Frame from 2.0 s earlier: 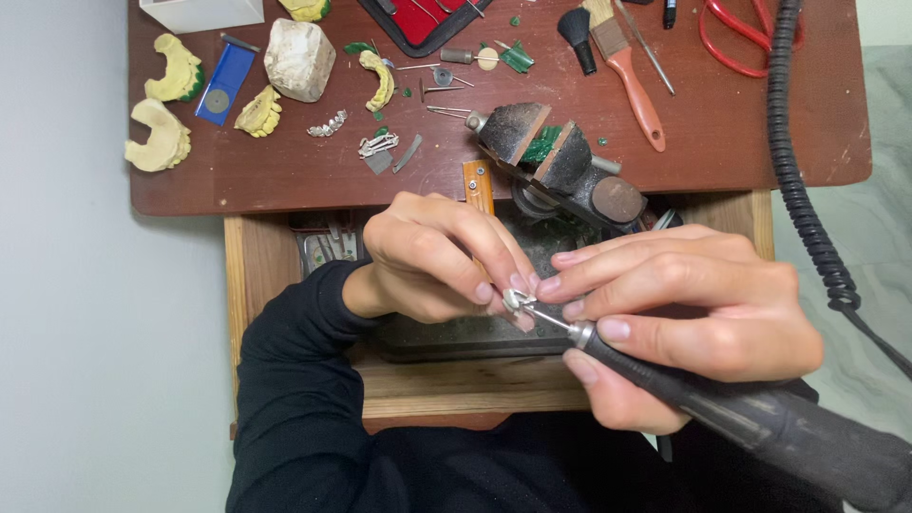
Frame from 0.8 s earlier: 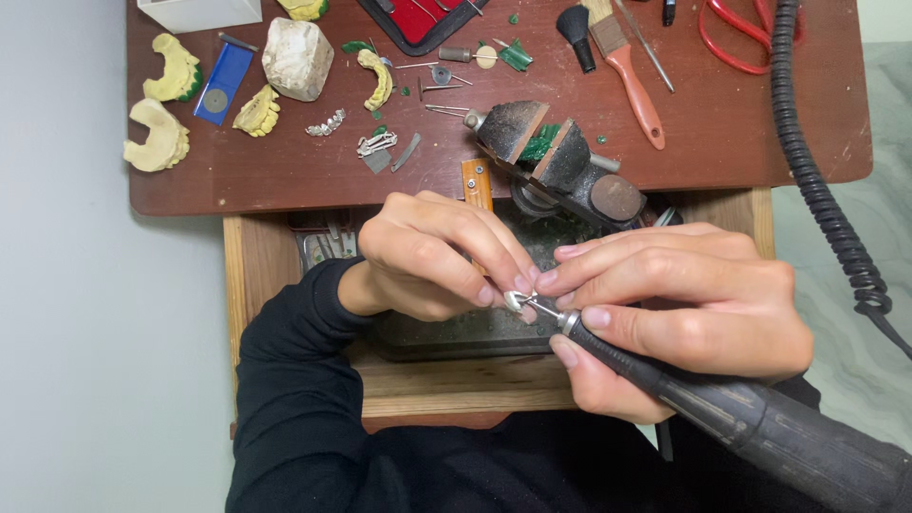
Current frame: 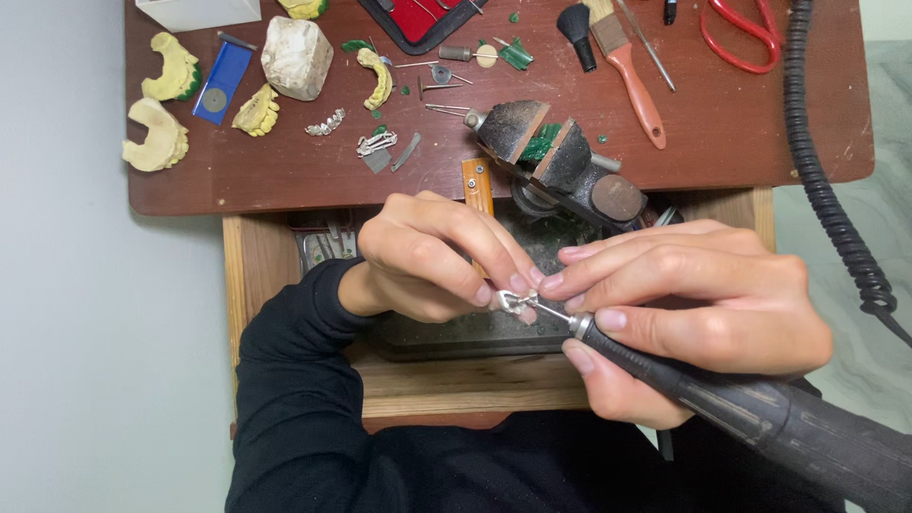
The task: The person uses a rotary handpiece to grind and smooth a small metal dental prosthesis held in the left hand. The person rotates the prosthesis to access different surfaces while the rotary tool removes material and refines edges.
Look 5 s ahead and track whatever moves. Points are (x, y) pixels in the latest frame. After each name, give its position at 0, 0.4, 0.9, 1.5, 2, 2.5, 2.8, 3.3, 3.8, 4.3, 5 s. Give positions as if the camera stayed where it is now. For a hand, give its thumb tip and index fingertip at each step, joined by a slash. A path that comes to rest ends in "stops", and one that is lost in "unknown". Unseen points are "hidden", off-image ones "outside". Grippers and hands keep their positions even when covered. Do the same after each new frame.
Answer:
black corded rotary handpiece: (741, 406) (730, 404) (730, 401) (742, 399) (728, 397) (727, 398) (729, 399) (748, 389) (746, 400) (733, 393) (728, 401)
right hand: (570, 337)/(611, 325) (553, 329)/(600, 321) (557, 337)/(598, 320) (574, 336)/(610, 323) (555, 332)/(598, 318) (557, 338)/(598, 323) (558, 336)/(598, 320) (575, 341)/(607, 317) (577, 335)/(613, 321) (557, 331)/(599, 315) (557, 334)/(597, 317)

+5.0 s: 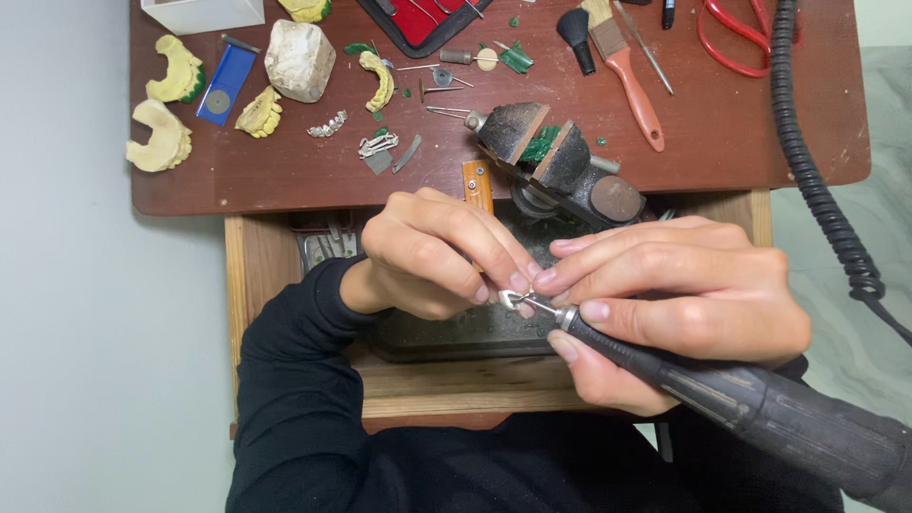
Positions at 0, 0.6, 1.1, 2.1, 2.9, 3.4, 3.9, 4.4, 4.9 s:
black corded rotary handpiece: (724, 396) (723, 393) (764, 383) (730, 405) (738, 382) (736, 391) (742, 380) (758, 354) (762, 348)
left hand: (497, 290)/(487, 298) (502, 291)/(489, 296) (496, 307)/(473, 272) (514, 293)/(507, 295) (517, 318)/(489, 281) (514, 317)/(489, 281) (519, 318)/(493, 278) (527, 331)/(502, 280) (532, 335)/(505, 288)
right hand: (556, 331)/(595, 315) (552, 323)/(594, 312) (594, 347)/(628, 319) (554, 332)/(600, 319) (564, 332)/(605, 312) (568, 334)/(604, 316) (567, 333)/(607, 312) (586, 332)/(627, 310) (593, 324)/(629, 304)

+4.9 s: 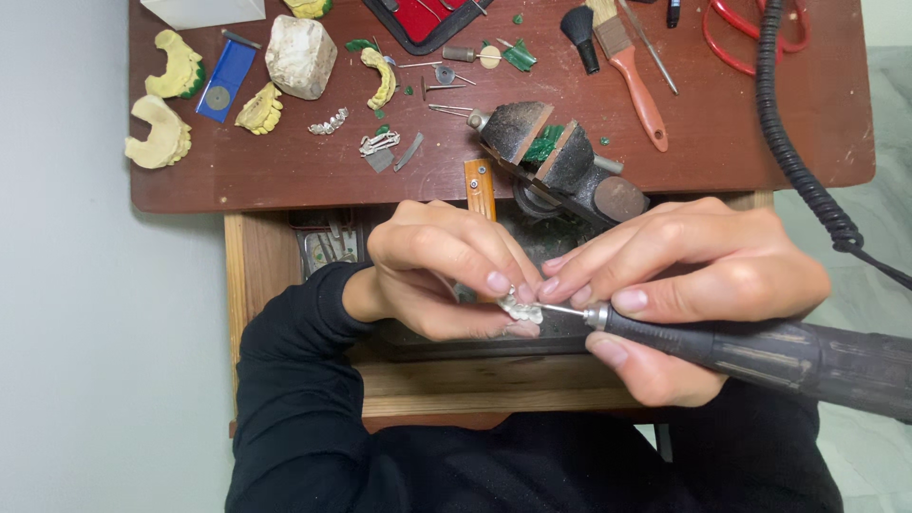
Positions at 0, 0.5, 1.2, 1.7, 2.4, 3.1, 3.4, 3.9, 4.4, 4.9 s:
black corded rotary handpiece: (768, 353) (750, 366) (752, 373) (752, 373) (750, 373) (767, 328) (765, 316) (761, 316) (769, 300) (761, 323)
left hand: (534, 337)/(507, 290) (528, 326)/(503, 283) (526, 330)/(498, 290) (524, 329)/(501, 287) (525, 328)/(500, 289) (529, 334)/(508, 271) (523, 333)/(521, 270) stops
right hand: (597, 327)/(633, 307) (579, 333)/(618, 311) (576, 336)/(616, 315) (577, 335)/(615, 317) (576, 336)/(619, 316) (603, 325)/(628, 299) (601, 321)/(623, 294) (596, 319)/(618, 298) (604, 318)/(624, 290) (593, 327)/(621, 306)

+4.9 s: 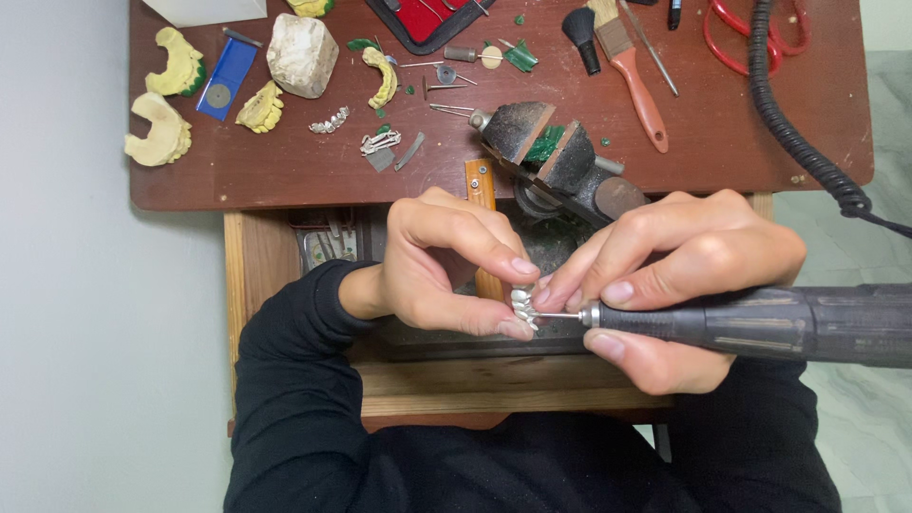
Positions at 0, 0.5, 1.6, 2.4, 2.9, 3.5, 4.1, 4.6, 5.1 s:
small silver dental prosthesis: (523, 306) (523, 308) (529, 309) (535, 302) (538, 302) (541, 302) (543, 301) (543, 299) (531, 268)
black corded rotary handpiece: (762, 322) (770, 324) (769, 365) (755, 378) (755, 371) (758, 382) (756, 384) (757, 383) (790, 376)
left hand: (522, 336)/(523, 273) (526, 341)/(520, 277) (511, 328)/(504, 300) (503, 308)/(512, 312) (527, 307)/(517, 308) (518, 312)/(520, 319) (526, 311)/(524, 315) (524, 310)/(522, 314) (534, 295)/(509, 284)
right hand: (594, 326)/(623, 305) (599, 324)/(628, 301) (592, 335)/(634, 319) (578, 335)/(620, 315) (579, 328)/(619, 312) (585, 341)/(624, 320) (587, 340)/(621, 321) (590, 336)/(624, 317) (618, 330)/(674, 301)

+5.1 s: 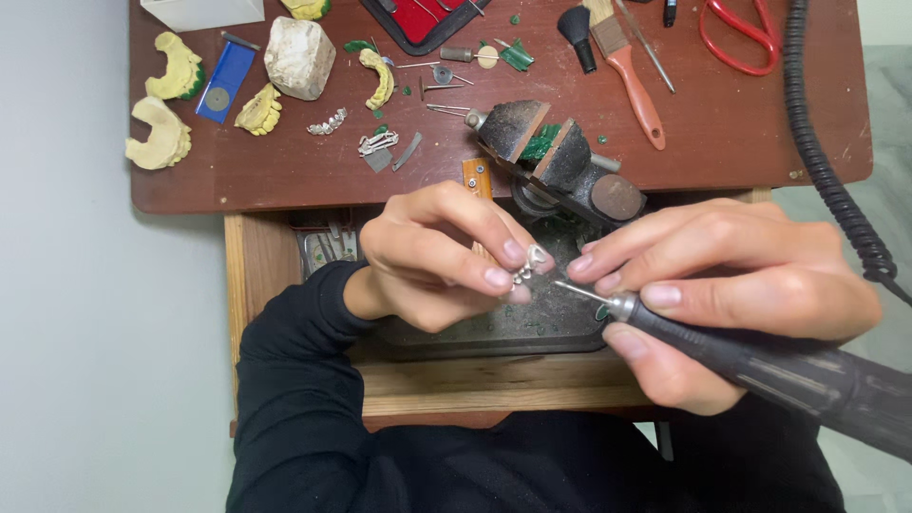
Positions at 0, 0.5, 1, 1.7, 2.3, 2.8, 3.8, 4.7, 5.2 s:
small silver dental prosthesis: (527, 266) (522, 246) (515, 304) stops
black corded rotary handpiece: (784, 372) (765, 380) (750, 399) (732, 393) (733, 388) (733, 385) (748, 401) (737, 380) (736, 385)
left hand: (531, 293)/(504, 282) (524, 269)/(505, 231) (508, 303)/(502, 296) (511, 300)/(507, 298) (512, 300)/(507, 298) (511, 302)/(507, 300) (510, 306)/(511, 302) (518, 294)/(513, 296) (524, 297)/(515, 297)
right hand: (614, 327)/(668, 298) (596, 324)/(647, 301) (586, 345)/(624, 324) (560, 334)/(603, 320) (557, 330)/(603, 317) (559, 333)/(602, 315) (580, 340)/(620, 325) (562, 325)/(602, 310) (566, 323)/(605, 311)

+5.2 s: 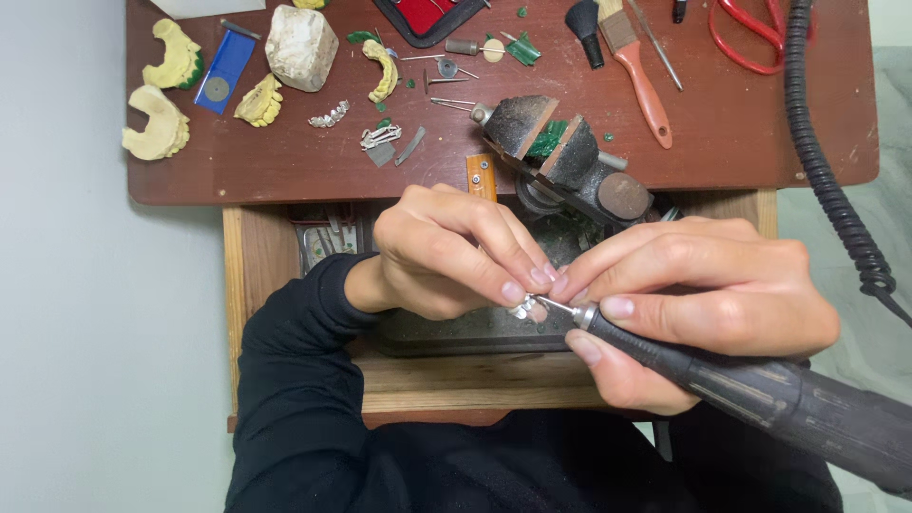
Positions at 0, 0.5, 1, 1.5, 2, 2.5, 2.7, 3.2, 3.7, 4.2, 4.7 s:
black corded rotary handpiece: (750, 390) (755, 390) (769, 381) (759, 382) (755, 390) (756, 390) (775, 404) (759, 425) (753, 407) (750, 407) (765, 395)
left hand: (531, 296)/(522, 297) (528, 295)/(522, 297) (527, 309)/(525, 303) (524, 305)/(524, 305) (518, 303)/(522, 309) (521, 304)/(519, 307) (516, 308)/(512, 306) (514, 310)/(516, 315) (518, 308)/(520, 317) (522, 309)/(520, 313) (514, 306)/(516, 311)
right hand: (574, 323)/(615, 312) (576, 322)/(618, 311) (595, 342)/(634, 315) (579, 335)/(616, 313) (580, 333)/(618, 316) (584, 337)/(616, 318) (599, 356)/(642, 331) (590, 352)/(631, 342) (581, 343)/(619, 332) (578, 339)/(616, 328) (590, 350)/(630, 324)

